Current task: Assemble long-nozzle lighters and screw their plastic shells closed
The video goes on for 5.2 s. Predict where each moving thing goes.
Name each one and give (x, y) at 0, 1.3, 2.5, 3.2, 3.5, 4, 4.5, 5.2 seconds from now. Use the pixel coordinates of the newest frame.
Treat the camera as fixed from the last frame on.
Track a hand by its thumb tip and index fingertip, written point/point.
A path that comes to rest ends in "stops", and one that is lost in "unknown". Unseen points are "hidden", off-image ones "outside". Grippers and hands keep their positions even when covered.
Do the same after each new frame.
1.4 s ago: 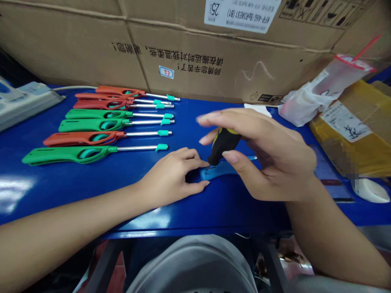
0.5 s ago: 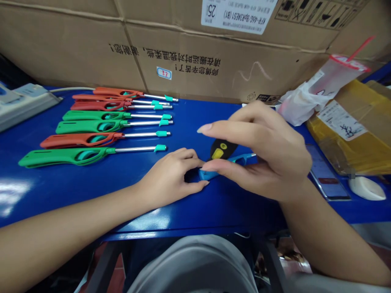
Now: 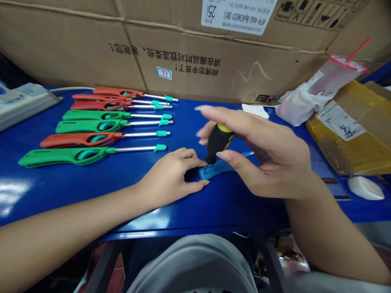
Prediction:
black and yellow screwdriver: (218, 144) (222, 147) (214, 151) (208, 143) (210, 148) (265, 104) (221, 131) (215, 133)
blue long-nozzle lighter: (222, 167) (224, 164) (225, 161) (223, 163) (224, 162) (225, 164) (215, 165) (194, 127)
left hand: (207, 180)/(209, 168) (204, 178)/(205, 169) (202, 177)/(202, 171) (202, 178)/(200, 171) (201, 177)/(199, 172) (196, 177)/(200, 166) (199, 175)/(200, 160) (180, 119)/(180, 129)
right hand: (218, 153)/(194, 122) (213, 159)/(208, 133) (207, 160)/(204, 137) (213, 155)/(196, 126) (211, 159)/(196, 129) (278, 87)/(296, 64) (230, 130)/(227, 128) (257, 114)/(254, 135)

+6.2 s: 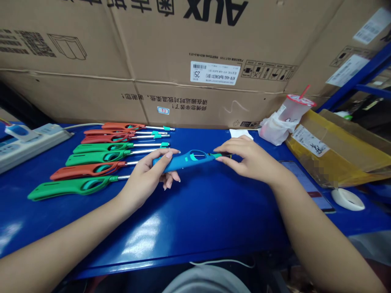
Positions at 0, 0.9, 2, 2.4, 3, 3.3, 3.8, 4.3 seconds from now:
black and yellow screwdriver: (209, 156) (209, 156) (209, 156) (209, 156) (218, 153) (218, 153) (221, 154) (221, 154)
blue long-nozzle lighter: (190, 159) (194, 167) (204, 134) stops
green long-nozzle lighter body: (82, 186) (82, 186) (82, 186) (82, 186) (94, 187) (139, 199) (205, 197) (195, 191)
metal nozzle tube with attached gas tank: (140, 176) (140, 176) (140, 176) (140, 176) (139, 181) (179, 196) (230, 193) hidden
left hand: (178, 152)/(180, 152) (188, 165)/(185, 170) (195, 137)/(194, 129) (177, 157)/(176, 157) (113, 187)/(118, 185) (153, 199)/(158, 196) (206, 215)/(214, 182) (183, 197)/(189, 189)
right hand: (217, 160)/(212, 155) (213, 170)/(212, 170) (212, 159)/(208, 156) (219, 158)/(212, 156) (226, 157)/(219, 154) (223, 157)/(217, 152) (220, 204)/(220, 189) (206, 202)/(209, 190)

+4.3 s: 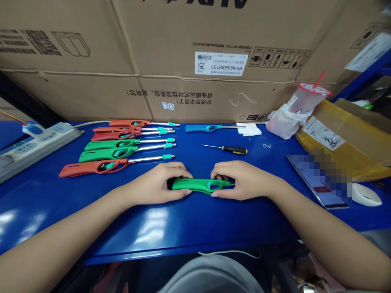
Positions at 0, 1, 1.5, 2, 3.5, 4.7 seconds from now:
green long-nozzle lighter body: (202, 186) (203, 184) (204, 188) (193, 180) (197, 186) (203, 181)
green lighter shell cover: (199, 185) (200, 187) (201, 188) (202, 192) (207, 164) (207, 164)
teal plastic trigger: hidden (213, 182) (216, 188) (211, 178) hidden (217, 166)
left hand: (190, 192)/(195, 184) (195, 190)/(199, 173) (190, 193)/(198, 183) (191, 184)/(198, 176) (186, 197)/(185, 195) (192, 193)/(190, 190)
right hand: (213, 196)/(215, 185) (215, 177)/(219, 181) (217, 205)/(214, 185) (214, 191)/(209, 176) (211, 183)/(215, 180) (230, 184)/(230, 180)

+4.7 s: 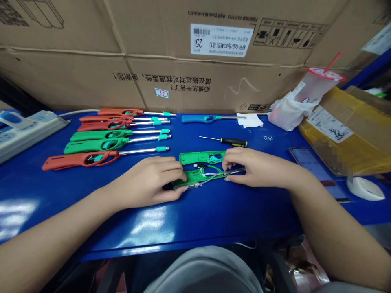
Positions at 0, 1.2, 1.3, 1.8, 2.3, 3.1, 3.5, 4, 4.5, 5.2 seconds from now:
metal nozzle tube with attached gas tank: (232, 171) (231, 174) (231, 172) (230, 169) (230, 170) (231, 173) (232, 173) (226, 173) (224, 181) (232, 179)
left hand: (186, 187)/(185, 185) (182, 177)/(182, 180) (183, 177)/(183, 181) (184, 177)/(191, 172) (187, 184)/(191, 176) (188, 184)/(191, 176) (186, 184)/(189, 177) (186, 185)/(190, 177) (188, 180)/(190, 172) (189, 197)/(191, 189)
right hand: (228, 178)/(228, 174) (223, 181)/(223, 175) (224, 178)/(224, 176) (221, 172)/(235, 175) (220, 173)/(235, 176) (223, 180)/(236, 179) (225, 176)/(234, 178) (225, 177)/(231, 179) (225, 182)/(227, 181) (221, 161)/(221, 159)

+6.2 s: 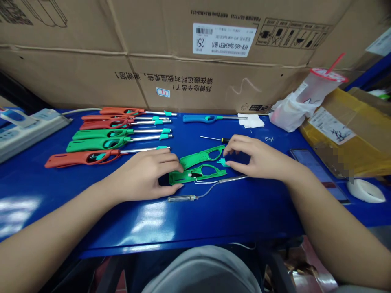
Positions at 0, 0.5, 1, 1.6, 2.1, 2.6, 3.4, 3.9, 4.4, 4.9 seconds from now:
teal plastic trigger: (222, 162) hidden hidden hidden hidden (225, 163) (213, 170) (209, 176) (204, 176) (204, 175)
left hand: (181, 184)/(182, 175) (181, 187)/(188, 180) (182, 185)/(188, 180) (179, 183)/(187, 179) (201, 186)/(208, 179) (197, 180)/(203, 175) stops
right hand: (229, 164)/(226, 159) (213, 158)/(214, 159) (198, 186)/(202, 176) (205, 179)/(206, 179) (206, 182)/(213, 178) (232, 165)/(233, 158) (219, 175)/(212, 168) (212, 182)/(207, 174) (207, 181)/(204, 177) (206, 178)/(203, 176)

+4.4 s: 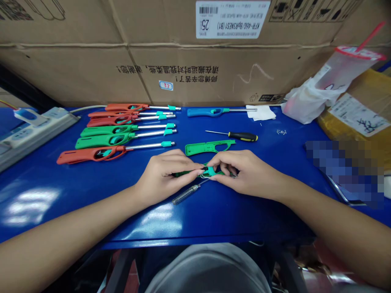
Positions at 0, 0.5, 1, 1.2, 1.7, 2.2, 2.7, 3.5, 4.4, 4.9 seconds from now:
green long-nozzle lighter body: (194, 171) (194, 172) (194, 171) (196, 171) (200, 170) (199, 170) (197, 169) (200, 169) (204, 167) (204, 164)
teal plastic trigger: (210, 172) (209, 170) (208, 169) (210, 165) (213, 164) (212, 165) stops
metal nozzle tube with attached gas tank: hidden hidden hidden hidden hidden hidden hidden hidden (238, 169) (241, 161)
left hand: (202, 174)/(209, 172) (202, 175)/(208, 172) (201, 171)/(205, 169) (201, 169)/(205, 165) (193, 167)/(208, 163) (199, 176)/(207, 165) (198, 176)/(202, 165) (198, 175)/(203, 165) (196, 179)/(195, 173) (193, 176)/(196, 176)
right hand: (213, 177)/(209, 172) (212, 174)/(209, 172) (210, 174)/(205, 167) (210, 169)/(207, 163) (213, 167)/(209, 163) (212, 167)/(207, 165) (210, 169)/(210, 163) (215, 164)/(216, 168) (241, 173)/(240, 168) (239, 163)/(237, 165)

